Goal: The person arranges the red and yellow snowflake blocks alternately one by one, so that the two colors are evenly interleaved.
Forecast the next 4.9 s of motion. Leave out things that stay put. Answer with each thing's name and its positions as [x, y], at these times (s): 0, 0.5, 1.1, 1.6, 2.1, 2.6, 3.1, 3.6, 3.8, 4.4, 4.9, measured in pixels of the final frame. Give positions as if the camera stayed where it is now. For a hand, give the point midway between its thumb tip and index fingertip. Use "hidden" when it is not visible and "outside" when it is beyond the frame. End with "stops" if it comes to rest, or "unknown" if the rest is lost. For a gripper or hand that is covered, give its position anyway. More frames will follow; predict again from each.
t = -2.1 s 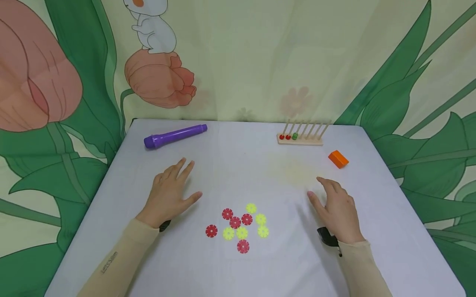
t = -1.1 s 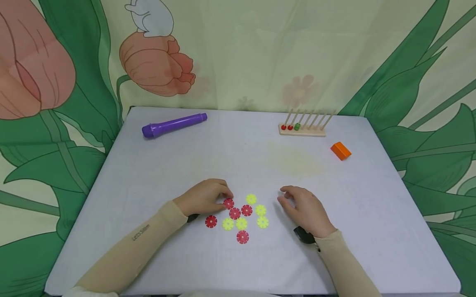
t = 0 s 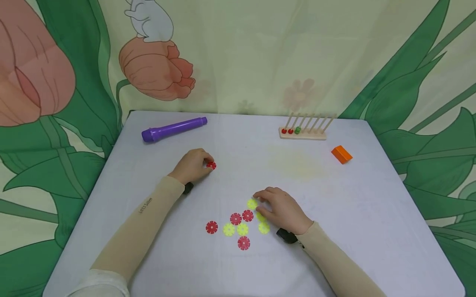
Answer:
yellow snowflake block: [252, 204] [252, 204] [249, 196] [234, 172] [222, 162] stops
red snowflake block: [248, 215] [248, 215] [248, 215] [248, 215] [248, 215] [248, 215] [248, 215] [250, 218] [250, 218] [243, 198] [233, 174]
left hand: [214, 168] [208, 161] [212, 160] [216, 159] [217, 158] [221, 158] stops
right hand: [258, 205] [255, 208] [251, 198] [236, 174] [225, 162] [226, 159] [239, 192] [252, 222] [252, 222] [245, 202] [236, 176]

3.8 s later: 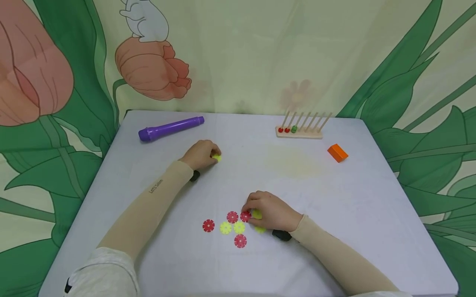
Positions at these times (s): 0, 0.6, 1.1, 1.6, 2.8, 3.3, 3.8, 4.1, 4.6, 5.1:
red snowflake block: [245, 216] [239, 196] [230, 172] [226, 159] stops
yellow snowflake block: [257, 214] [257, 214] [257, 214] [257, 214] [257, 214] [259, 212] [256, 197] [252, 186] [242, 167] [237, 159]
left hand: [220, 159] [220, 159] [221, 159] [220, 159] [231, 158] stops
right hand: [248, 220] [241, 200] [232, 174] [228, 161] [249, 202] [260, 215] [256, 199] [252, 187] [243, 168] [238, 160]

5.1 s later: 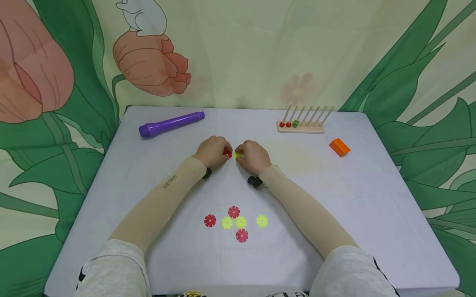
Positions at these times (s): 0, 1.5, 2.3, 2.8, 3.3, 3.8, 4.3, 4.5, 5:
red snowflake block: [234, 212] [233, 211] [246, 196] [249, 175] [247, 156] stops
left hand: [232, 154] [240, 154] [241, 156] [242, 156] [242, 156] [242, 156] [249, 156] stops
right hand: [238, 156] [232, 215] [248, 200] [250, 177] [248, 159] [247, 156] [253, 160] [256, 174] [263, 221]

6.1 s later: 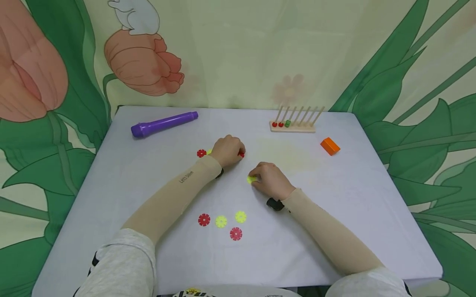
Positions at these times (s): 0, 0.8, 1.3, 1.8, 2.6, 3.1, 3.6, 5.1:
yellow snowflake block: [252, 179] [249, 156] stops
red snowflake block: [204, 219] [204, 219] [204, 219] [204, 219] [204, 219] [219, 202] [252, 176] [257, 155]
right hand: [254, 181] [250, 157] [250, 155] [246, 173] [206, 223] [220, 206] [252, 178] [260, 155]

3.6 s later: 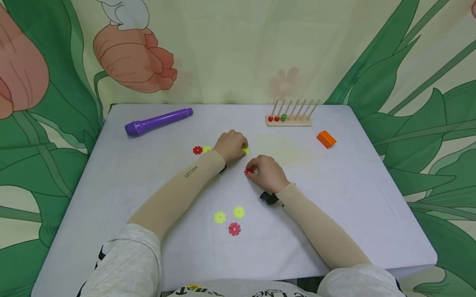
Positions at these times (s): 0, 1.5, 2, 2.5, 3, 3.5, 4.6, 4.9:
red snowflake block: [249, 172] [254, 150] stops
yellow snowflake block: [220, 218] [220, 218] [220, 218] [220, 216] [224, 212] [245, 194] [264, 153] [263, 151]
right hand: [249, 174] [256, 151] [244, 181] [220, 219] [225, 216] [246, 197] [264, 154] [264, 151]

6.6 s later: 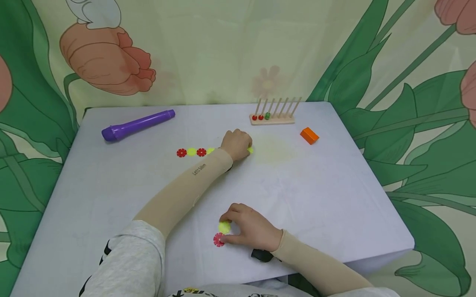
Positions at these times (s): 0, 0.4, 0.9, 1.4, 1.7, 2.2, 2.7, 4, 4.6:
red snowflake block: [219, 239] [220, 238] [230, 239] [246, 212] [251, 193] [257, 164] [257, 151] stops
right hand: [223, 234] [219, 240] [231, 239] [247, 214] [253, 195] [258, 166] [258, 151] [230, 212] [224, 234]

